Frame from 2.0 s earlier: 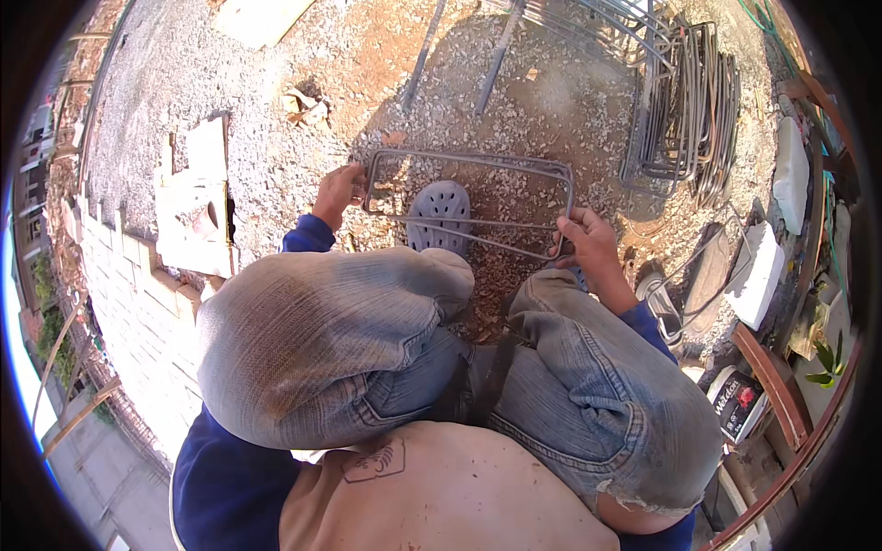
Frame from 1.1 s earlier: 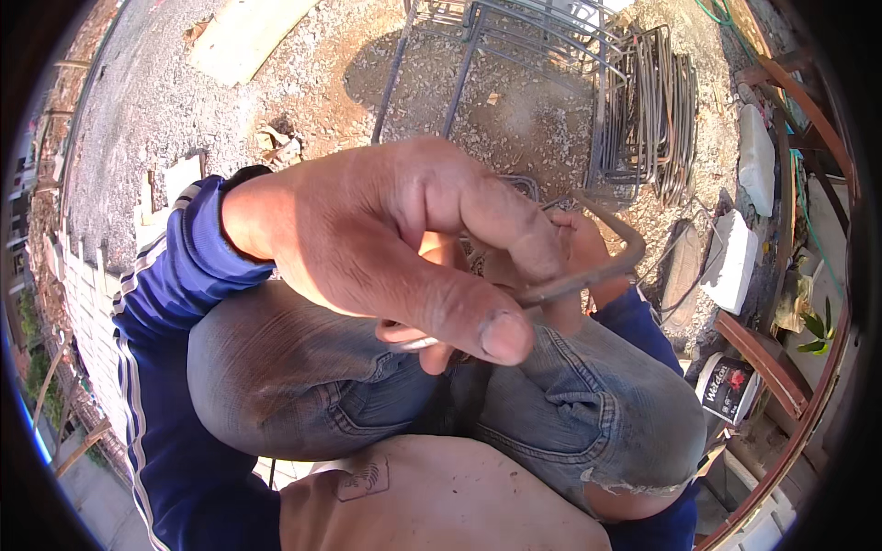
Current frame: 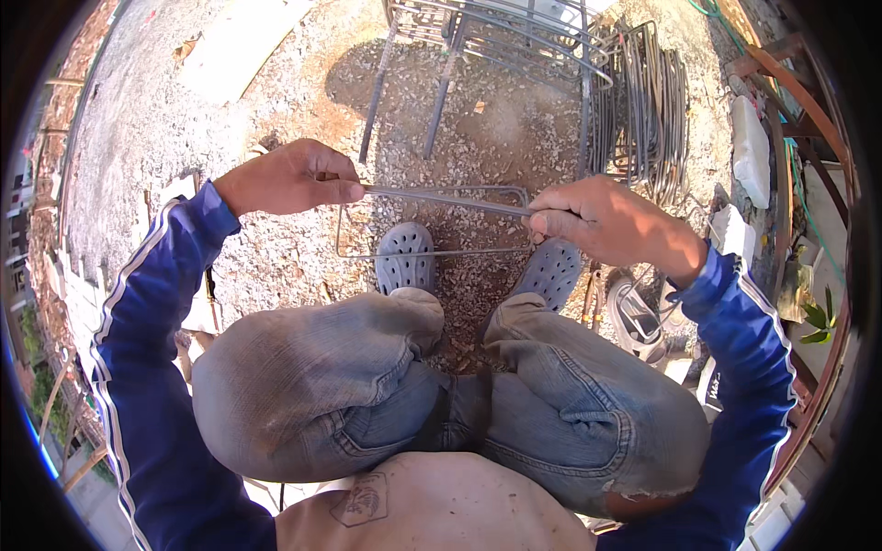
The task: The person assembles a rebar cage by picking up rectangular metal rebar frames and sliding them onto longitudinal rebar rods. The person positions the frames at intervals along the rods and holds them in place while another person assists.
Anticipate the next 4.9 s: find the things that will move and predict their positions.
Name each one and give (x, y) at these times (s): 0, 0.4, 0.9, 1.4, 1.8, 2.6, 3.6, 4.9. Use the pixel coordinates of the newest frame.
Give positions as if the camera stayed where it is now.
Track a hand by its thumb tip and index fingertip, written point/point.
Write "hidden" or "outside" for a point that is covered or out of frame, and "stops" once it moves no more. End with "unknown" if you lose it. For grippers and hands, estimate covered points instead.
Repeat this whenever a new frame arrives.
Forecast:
rectangular rebar stirrup: (448, 204) (486, 81) (493, 57) hidden hidden hidden hidden hidden
rectangular rebar stirrup: (433, 222) (433, 222) (433, 222) (433, 222) (433, 222) (423, 233) (514, 200) (508, 11)
stack of aligned rebar stirrups: (493, 39) (493, 39) (495, 25) (492, 15) outside hidden hidden outside
left hand: (360, 192)/(354, 194) (403, 48)/(402, 42) (395, 33)/(379, 22) (383, 3)/(389, 9) outside (333, 222)/(324, 218) (368, 225)/(377, 170) (349, 55)/(340, 58)
right hand: (535, 227)/(534, 223) (572, 101)/(575, 104) (591, 97)/(621, 77) (603, 19)/(614, 32) outside (517, 241)/(525, 249) (664, 186)/(628, 183) (627, 130)/(668, 117)

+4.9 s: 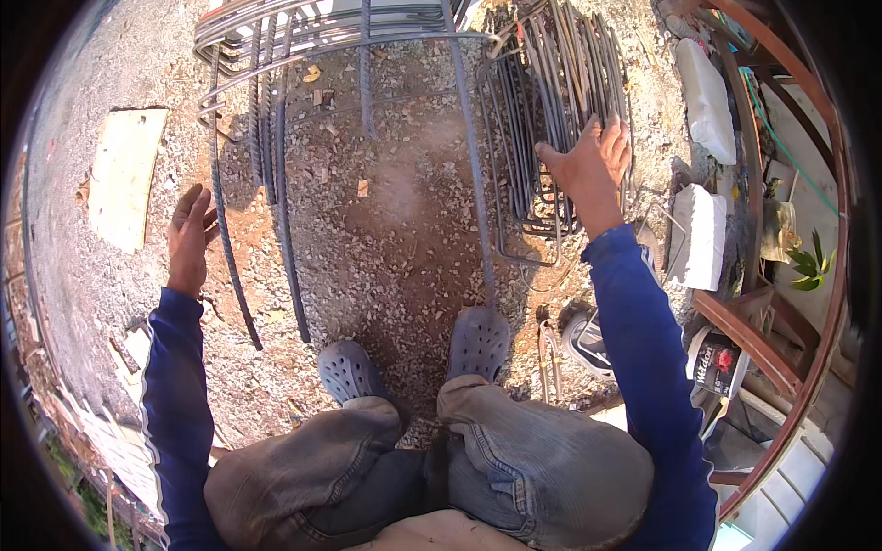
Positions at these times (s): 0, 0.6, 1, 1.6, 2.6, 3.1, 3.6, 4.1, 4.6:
loose bundle of rebar stirrups: (544, 138) (551, 100) (566, 160) (756, 275) (389, 387) (402, 393) stops
rectangular rebar stirrup: hidden hidden hidden hidden hidden (368, 331) (380, 355) (387, 359) (379, 339)
left hand: (204, 195)/(204, 186) (207, 222)/(211, 212) (183, 251)/(192, 239) (125, 267)/(138, 239) (323, 398)/(313, 372) (300, 357)/(295, 352) (271, 366)/(261, 360) (265, 371)/(259, 365) (259, 347)/(251, 339)
right hand: (551, 148)/(602, 114) (560, 125)/(592, 79) (596, 156)/(611, 148) (769, 337)/(774, 313) (492, 367)/(488, 343) (474, 328)/(473, 311) (501, 336)/(503, 311) (535, 327)/(535, 306) (517, 317)/(522, 294)

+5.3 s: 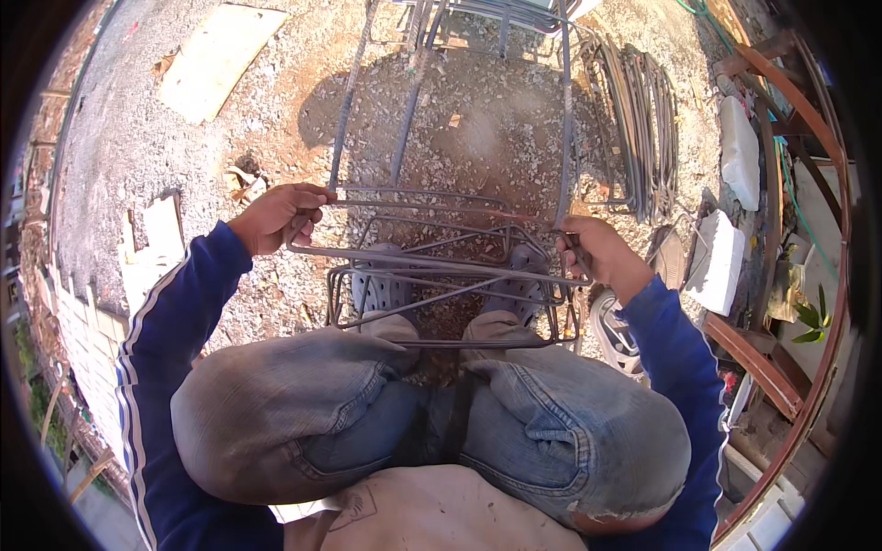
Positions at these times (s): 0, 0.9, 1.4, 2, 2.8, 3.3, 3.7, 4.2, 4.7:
rectangular rebar stirrup: (441, 237) (438, 242) (448, 149) (459, 48) stops
rectangular rebar stirrup: hidden hidden (430, 229) (437, 256) (446, 268) (448, 136) (456, 66) (454, 62) (479, 70)
left hand: (321, 197)/(334, 200) (328, 209)/(324, 209) (334, 235)/(315, 234) (288, 249)/(252, 258) (478, 323)/(467, 319) (343, 116)/(347, 91) (361, 53)/(361, 47) (372, 43)/(378, 32) (374, 55)/(382, 47)
right hand: (564, 222)/(556, 230) (574, 233)/(569, 223) (544, 251)/(536, 226) (549, 262)/(562, 244) (392, 209)/(359, 167) (429, 122)/(405, 79) (465, 67)/(474, 63) (507, 77)/(515, 75) (609, 82)/(600, 92)

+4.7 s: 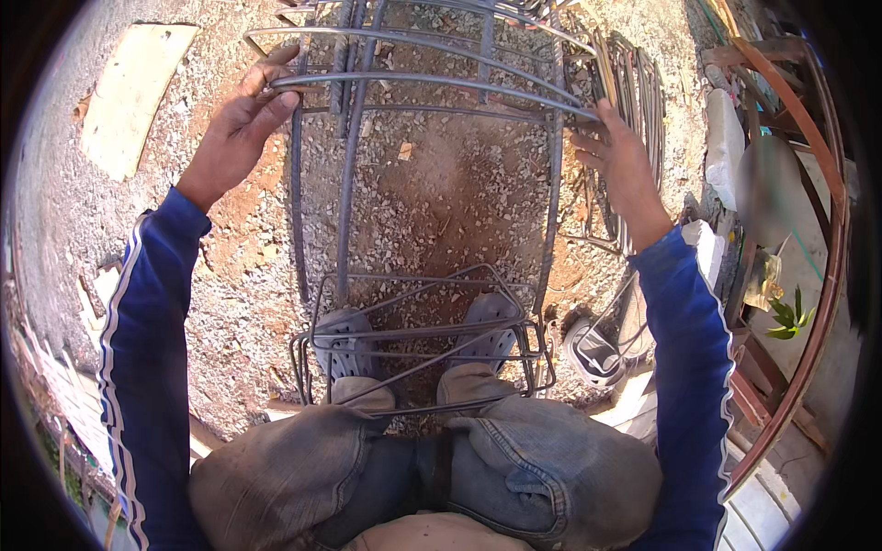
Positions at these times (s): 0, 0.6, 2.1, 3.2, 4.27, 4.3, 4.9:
rectangular rebar stirrup: (434, 99) outside hidden hidden hidden hidden hidden
rectangular rebar stirrup: hidden hidden (385, 351) (316, 297) (234, 281) stops
rectangular rebar stirrup: hidden hidden hidden hidden (394, 410) (401, 406) (414, 155)
left hand: (288, 98)/(300, 79) outside (263, 367)/(261, 335) (220, 268)/(221, 258) (234, 328)/(260, 314) (234, 320)/(259, 305) (214, 99)/(205, 79)
right hand: (604, 105)/(590, 113) outside/(555, 6) (507, 361)/(523, 362) (419, 366)/(438, 367) (528, 333)/(534, 324) (535, 324)/(541, 317) (574, 124)/(589, 111)

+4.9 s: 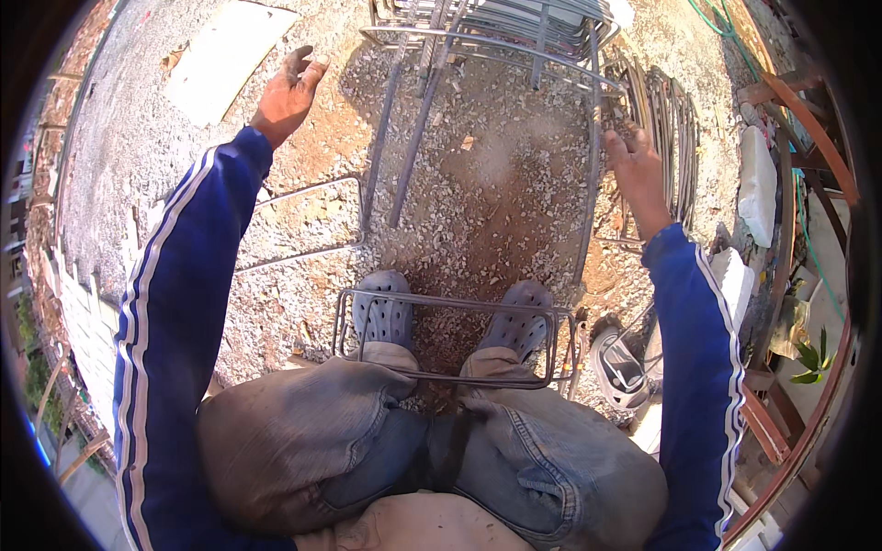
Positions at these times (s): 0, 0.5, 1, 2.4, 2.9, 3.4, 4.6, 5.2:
loose bundle of rebar stirrups: (455, 337) (455, 337) (455, 337) (455, 337) (455, 337) (455, 337) (463, 327) (471, 323)
rectangular rebar stirrup: (289, 225) (289, 225) (289, 230) (433, 252) (482, 150) hidden hidden hidden
left hand: (320, 63)/(310, 50) (326, 250)/(319, 219) (364, 249)/(359, 236) (335, 148)/(349, 153) (351, 85)/(350, 93) (347, 117)/(339, 89) (299, 273)/(306, 296) (263, 223)/(289, 228)
right hand: (611, 133)/(626, 127) (594, 219)/(596, 202) (620, 205)/(610, 200) (522, 310)/(525, 312) (603, 183)/(602, 184) (678, 151)/(666, 144) (572, 318)/(573, 332) (594, 291)/(585, 288)

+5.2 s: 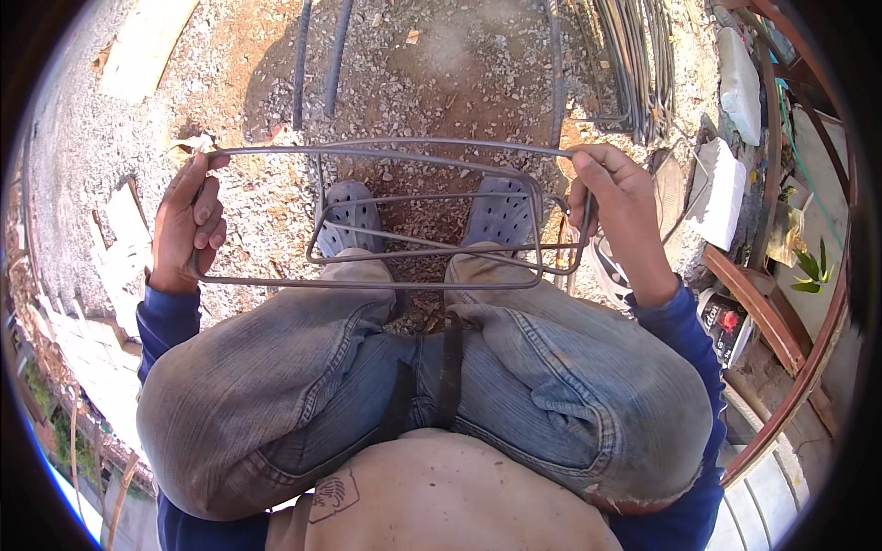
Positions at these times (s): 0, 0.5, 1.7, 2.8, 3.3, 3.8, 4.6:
loose bundle of rebar stirrups: (444, 218) (431, 214) (431, 214) (431, 214) (435, 218) (423, 211) (432, 208)
rectangular rebar stirrup: (389, 214) (364, 204) outside hidden hidden hidden hidden
rectangular rebar stirrup: hidden hidden hidden hidden (431, 221) (412, 201) outside
left hand: (197, 157)/(226, 156) (203, 157)/(233, 150) outside unknown
right hand: (580, 161)/(568, 162) (541, 199)/(521, 203) outside/(576, 16) outside (537, 219)/(556, 214) (542, 183)/(528, 176) (637, 14)/(615, 13)

